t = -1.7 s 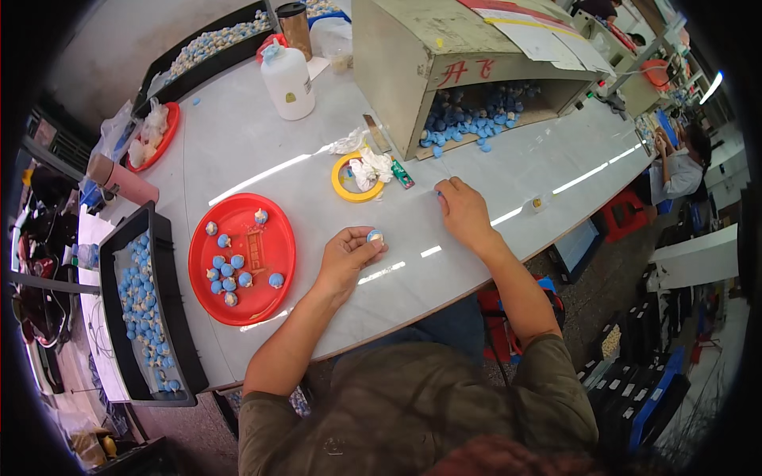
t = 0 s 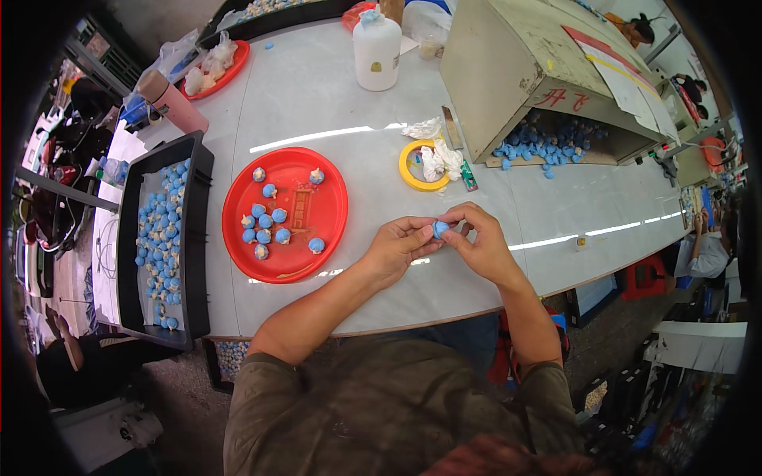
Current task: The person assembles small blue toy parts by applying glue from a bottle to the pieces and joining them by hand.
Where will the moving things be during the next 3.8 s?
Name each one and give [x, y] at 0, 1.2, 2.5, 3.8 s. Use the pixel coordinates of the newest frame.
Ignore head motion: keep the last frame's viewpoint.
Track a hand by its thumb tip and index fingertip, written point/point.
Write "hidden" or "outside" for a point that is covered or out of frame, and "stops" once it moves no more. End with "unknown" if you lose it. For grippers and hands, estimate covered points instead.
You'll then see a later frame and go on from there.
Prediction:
left hand: [430, 226]/[438, 223] [435, 232]/[441, 230] [434, 229]/[428, 236] [442, 225]/[445, 233]
right hand: [447, 234]/[446, 221] [449, 241]/[449, 228] [440, 223]/[449, 239] [447, 219]/[454, 237]

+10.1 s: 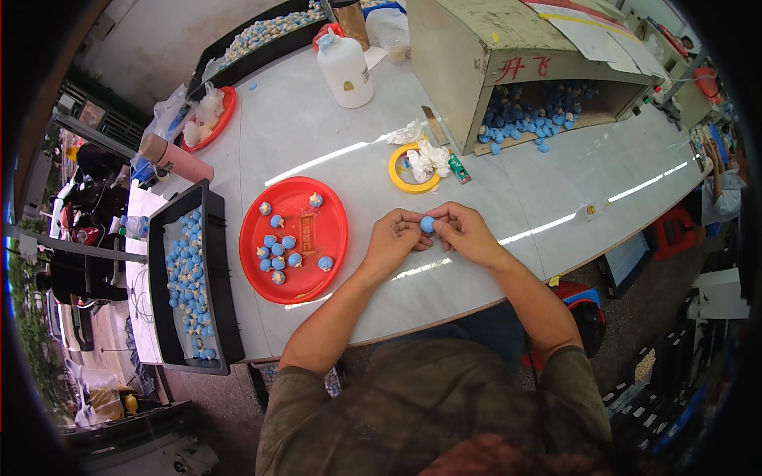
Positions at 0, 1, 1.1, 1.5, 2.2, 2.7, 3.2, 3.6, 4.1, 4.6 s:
blue and cream toy head: [427, 225] [301, 228] [302, 231] [303, 243] stops
small glue squeeze bottle: [589, 211] [589, 211] [589, 211] [589, 211] [589, 211] [589, 211] [589, 211] [531, 213] [481, 249] [475, 251]
blue and cream toy head: hidden hidden hidden [486, 140] [414, 210] [438, 233] [435, 240] [437, 238] [439, 242] [439, 245]
small blue toy cap: hidden hidden hidden hidden [422, 246] [500, 202] [515, 189] stops
left hand: [420, 230]/[423, 218] [303, 229]/[294, 219] [307, 223]/[296, 213] [392, 221]/[383, 201] [408, 205]/[416, 201] [436, 230]/[435, 221] [437, 242]/[435, 232] [436, 241]/[437, 230] [441, 246]/[443, 236] [440, 247]/[442, 237]
right hand: [435, 224]/[429, 219] [495, 144]/[495, 128] [489, 140]/[489, 124] [488, 146]/[490, 128] [457, 237]/[455, 212] [500, 208]/[498, 195] [587, 215]/[609, 212] [524, 219]/[530, 207] [474, 249]/[473, 234] [467, 249]/[469, 236]

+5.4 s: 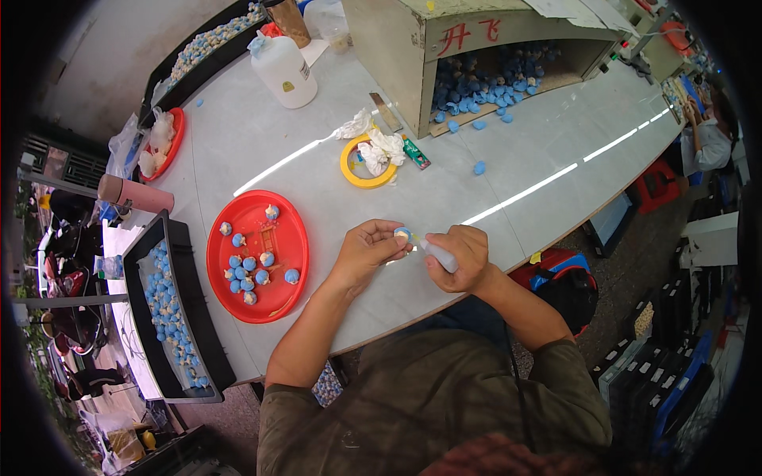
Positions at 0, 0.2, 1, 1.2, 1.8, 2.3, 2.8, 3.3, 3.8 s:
small glue squeeze bottle: [441, 255] [441, 255] [455, 246] [449, 249] [447, 245] [460, 243] [448, 240] [459, 240] hidden
blue and cream toy head: [402, 234] [402, 236] [400, 232] [399, 232] [394, 231] [398, 229] [403, 236] [407, 236] [423, 220]
left hand: [402, 237]/[402, 226] [402, 238]/[404, 227] [401, 238]/[398, 223] [405, 244]/[397, 222] [401, 243]/[392, 222] [401, 240]/[393, 220] [400, 237]/[404, 227] [405, 236]/[410, 227] [422, 221]/[421, 213]
right hand: [432, 253]/[436, 238] [431, 252]/[433, 237] [444, 248]/[446, 232] [441, 248]/[441, 231] [437, 245]/[436, 229] [448, 243]/[445, 226] [437, 239]/[438, 224] [447, 240]/[445, 224] [574, 174]/[578, 163]

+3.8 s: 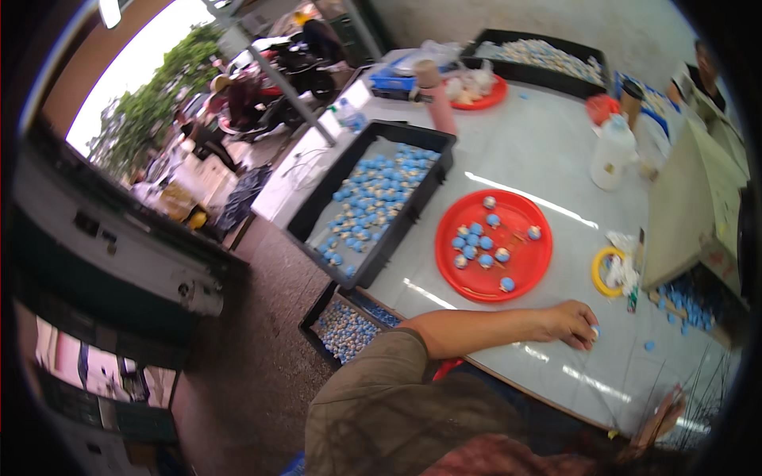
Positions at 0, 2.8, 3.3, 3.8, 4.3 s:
blue and cream toy head: [593, 332] [589, 313] [590, 314] [590, 317] [581, 317]
small blue toy cap: [649, 346] [595, 310] [595, 312] [593, 314] hidden
left hand: [594, 333]/[594, 326] [583, 306]/[584, 303] [585, 310]/[587, 307] [586, 307]/[588, 309] [581, 304]/[578, 312]
right hand: [672, 395]/[680, 390] [595, 318]/[601, 307] [595, 321]/[600, 309] [590, 319]/[592, 314] [593, 302]/[586, 321]

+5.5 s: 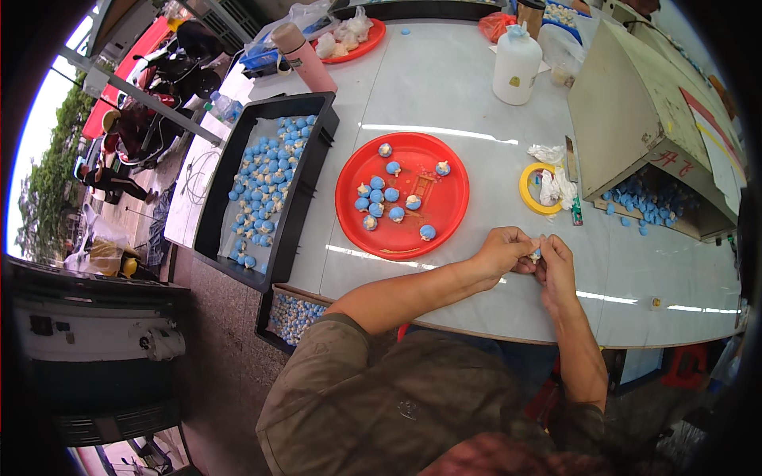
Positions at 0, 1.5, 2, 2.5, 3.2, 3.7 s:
blue and cream toy head: [536, 255] [546, 242] stops
right hand: [543, 235]/[548, 253] [537, 248]/[535, 243] stops

